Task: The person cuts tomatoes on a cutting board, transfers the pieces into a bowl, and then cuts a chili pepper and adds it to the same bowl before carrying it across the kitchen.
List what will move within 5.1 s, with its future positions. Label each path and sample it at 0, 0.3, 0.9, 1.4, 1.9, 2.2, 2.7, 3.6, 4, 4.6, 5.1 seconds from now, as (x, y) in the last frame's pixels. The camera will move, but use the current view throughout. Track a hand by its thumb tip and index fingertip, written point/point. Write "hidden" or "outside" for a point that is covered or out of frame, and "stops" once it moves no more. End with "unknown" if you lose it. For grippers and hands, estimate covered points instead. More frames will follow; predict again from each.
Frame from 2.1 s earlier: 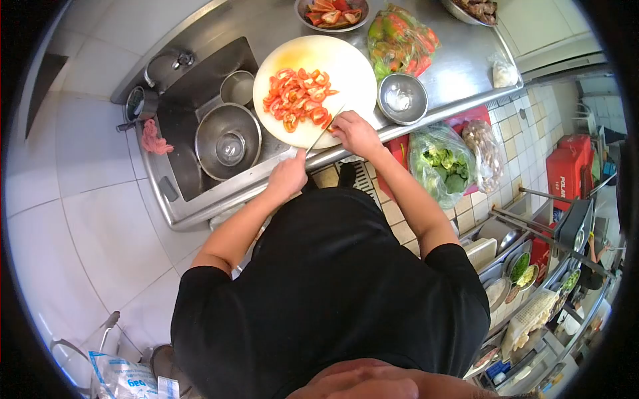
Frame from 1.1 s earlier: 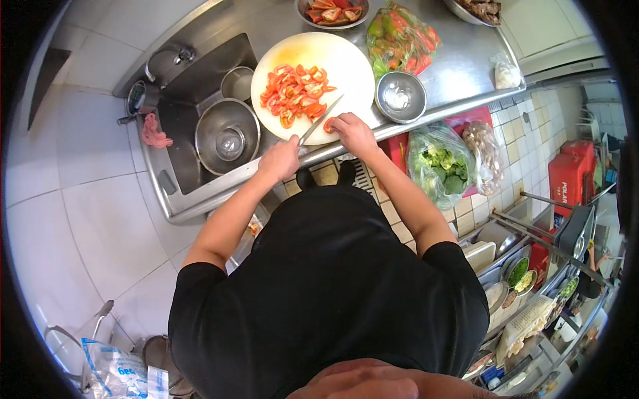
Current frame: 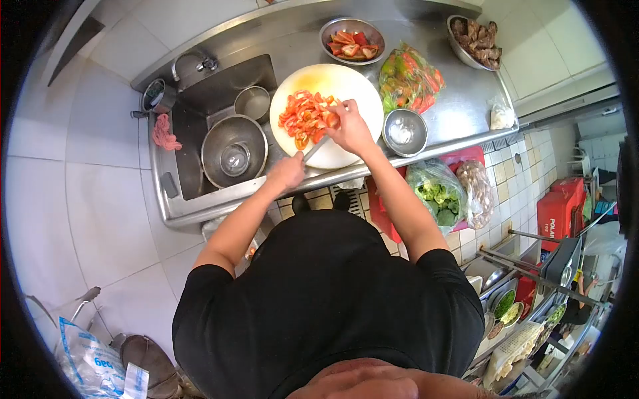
yellow-handled chef's knife: (312, 153) (316, 152) (317, 157) (322, 166) (331, 155) (293, 133) (283, 171) (328, 160) (350, 158) (293, 153) (306, 164)
pile of tomato slices: (308, 117) (308, 117) (308, 117) (308, 117) (308, 117) (308, 117) (314, 113) (319, 110) (319, 110) (318, 111) (324, 108)
tomato wedge: (332, 120) (334, 146) (337, 147) (340, 147) (343, 152) hidden hidden hidden hidden hidden hidden
left hand: (305, 162)/(299, 159) (301, 169)/(300, 162) (301, 174)/(300, 167) (312, 180)/(307, 175) (320, 166)/(315, 162) (286, 147)/(280, 148) (282, 165)/(286, 170) (331, 155)/(332, 159) (351, 157)/(349, 159) (291, 157)/(287, 153) (307, 163)/(309, 163)
right hand: (327, 126)/(334, 108) (334, 152)/(337, 142) (340, 153)/(340, 145) (342, 155)/(343, 148) (345, 155)/(347, 150) (332, 152)/(345, 131) (292, 137)/(313, 109) (349, 112)/(367, 102) (399, 114)/(417, 113) (296, 134)/(321, 101) (312, 120)/(325, 106)

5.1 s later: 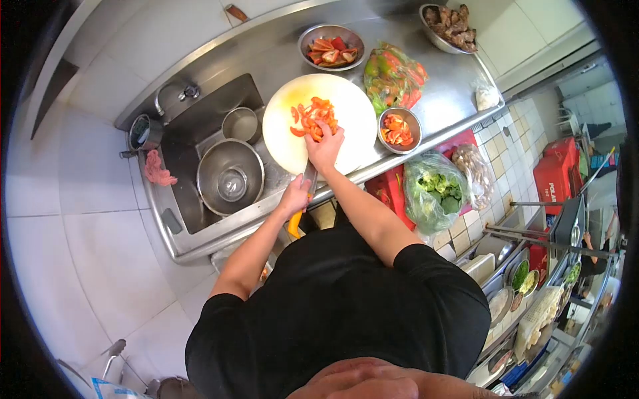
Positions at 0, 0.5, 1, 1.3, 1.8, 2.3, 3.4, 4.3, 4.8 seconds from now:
yellow-handled chef's knife: (309, 180) (354, 167) (303, 144) (286, 139) (290, 178) (334, 169) (286, 173) (340, 150) (306, 171)
pile of tomato slices: (316, 120) (389, 126) (403, 127) stops
left hand: (309, 178)/(311, 178) (356, 169)/(355, 171) (295, 159)/(294, 155) (281, 151)/(279, 137) (287, 182)/(292, 184) (334, 170)/(332, 176) (282, 181)/(284, 183) (338, 153)/(334, 160) (303, 182)/(298, 185)
right hand: (307, 134)/(317, 118) (374, 121)/(387, 115) (361, 132)/(387, 111) (315, 136)/(339, 96) (299, 150)/(304, 129) (338, 124)/(348, 113) (325, 137)/(330, 119) (401, 126)/(400, 130) (376, 147)/(377, 145)

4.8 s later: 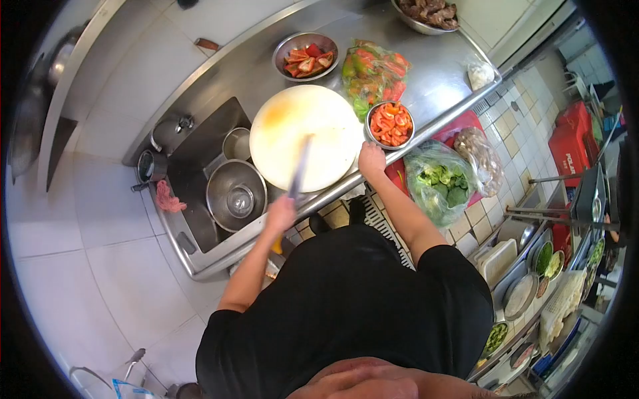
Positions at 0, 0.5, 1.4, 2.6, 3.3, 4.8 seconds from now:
yellow-handled chef's knife: (296, 185) (330, 181) (231, 185) (287, 145) stops
small steel bowl: (389, 126) (389, 126) (391, 128) (363, 149) (285, 346) outside
pile of tomato slices: (390, 124) (390, 124) (391, 127) (363, 149) (284, 351) outside
left hand: (292, 196)/(289, 199) (324, 189)/(320, 192) (240, 194)/(243, 198) (327, 162)/(326, 165) (291, 330)/(290, 332) outside
right hand: (365, 149)/(366, 146) (385, 130)/(386, 129) (407, 132)/(409, 131) (389, 147)/(388, 141) (275, 340)/(246, 325) (324, 326)/(332, 329)

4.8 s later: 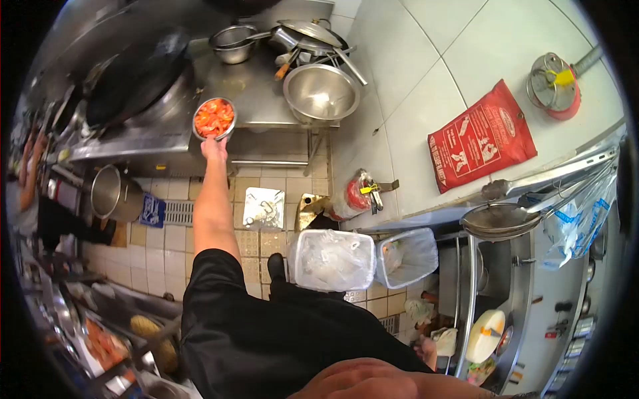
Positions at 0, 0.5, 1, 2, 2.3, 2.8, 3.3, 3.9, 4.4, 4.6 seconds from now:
yellow-handled chef's knife: (492, 332) (492, 332) (492, 332) (492, 334) (487, 330) (476, 334) (475, 339) stops
small steel bowl: (215, 119) (220, 100) (225, 105) hidden hidden hidden hidden hidden hidden hidden
pile of tomato slices: (214, 118) (220, 99) (224, 104) hidden hidden hidden hidden hidden hidden hidden
left hand: (213, 130)/(207, 130) (220, 106)/(221, 110) (260, 187)/(268, 194) (488, 341)/(492, 335) (487, 335)/(494, 329) (481, 335)/(478, 334) (480, 340)/(478, 337) stops
right hand: (421, 334)/(417, 340) (389, 376)/(389, 368) (414, 367)/(410, 371) (458, 368)/(456, 366) (482, 367)/(481, 367) (504, 338)/(505, 342) (501, 333)/(504, 332) (500, 335)/(499, 337) (504, 339)/(505, 343) (497, 347)/(498, 350)

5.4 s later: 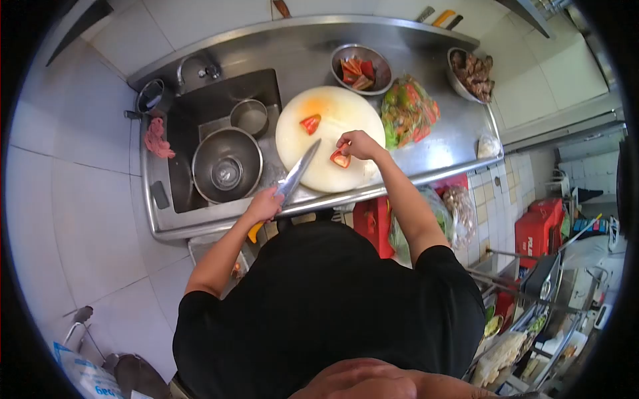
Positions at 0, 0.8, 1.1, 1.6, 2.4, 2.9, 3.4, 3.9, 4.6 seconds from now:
yellow-handled chef's knife: (288, 186) (300, 197) (304, 200) (294, 198) (292, 185) (295, 179) (311, 196) (306, 198) (306, 194)
left hand: (282, 193)/(283, 193) (297, 200)/(298, 201) (301, 203)/(303, 205) (292, 199)/(294, 203) (288, 188)/(286, 193) (280, 188)/(278, 187) (302, 204)/(296, 203) (297, 205)/(291, 205) (298, 199)/(293, 204)
right hand: (344, 150)/(339, 143) (345, 164)/(342, 144) (343, 167)/(343, 146) (339, 170)/(334, 158) (339, 148)/(343, 141) (349, 151)/(350, 142) (344, 144)/(350, 140) (350, 140)/(354, 136) (352, 158)/(356, 155)

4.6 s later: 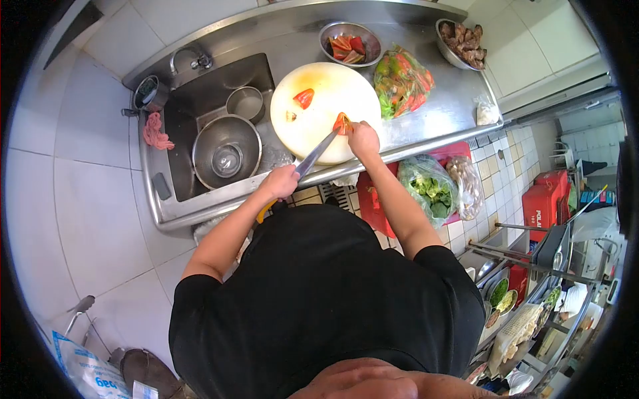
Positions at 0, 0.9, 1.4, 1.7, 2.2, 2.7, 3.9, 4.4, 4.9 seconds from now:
yellow-handled chef's knife: (305, 166) (302, 159) (295, 154) (295, 150) (310, 177) (307, 155) (289, 159) (285, 155) (290, 159)
red pepper piece: (304, 98) (304, 98) (304, 98) (304, 98) (304, 98) (304, 98) (331, 123) (327, 122) (324, 124)
red pepper piece: (342, 125) (340, 125) (339, 124) (337, 125) (352, 107) hidden hidden hidden hidden
left hand: (297, 172)/(292, 178) (295, 165)/(291, 170) (288, 160)/(285, 161) (284, 160)/(281, 159) (297, 183)/(293, 184) (297, 165)/(293, 166) (277, 170)/(273, 169) (271, 169)/(268, 167) (273, 178)/(273, 173)
right hand: (348, 127)/(352, 125) (347, 122)/(339, 119) (348, 120)/(346, 120) (328, 99)/(324, 95) (356, 106)/(360, 109) (306, 89)/(306, 71) (329, 129)/(332, 109) (334, 123)/(327, 100) (329, 125)/(321, 111)

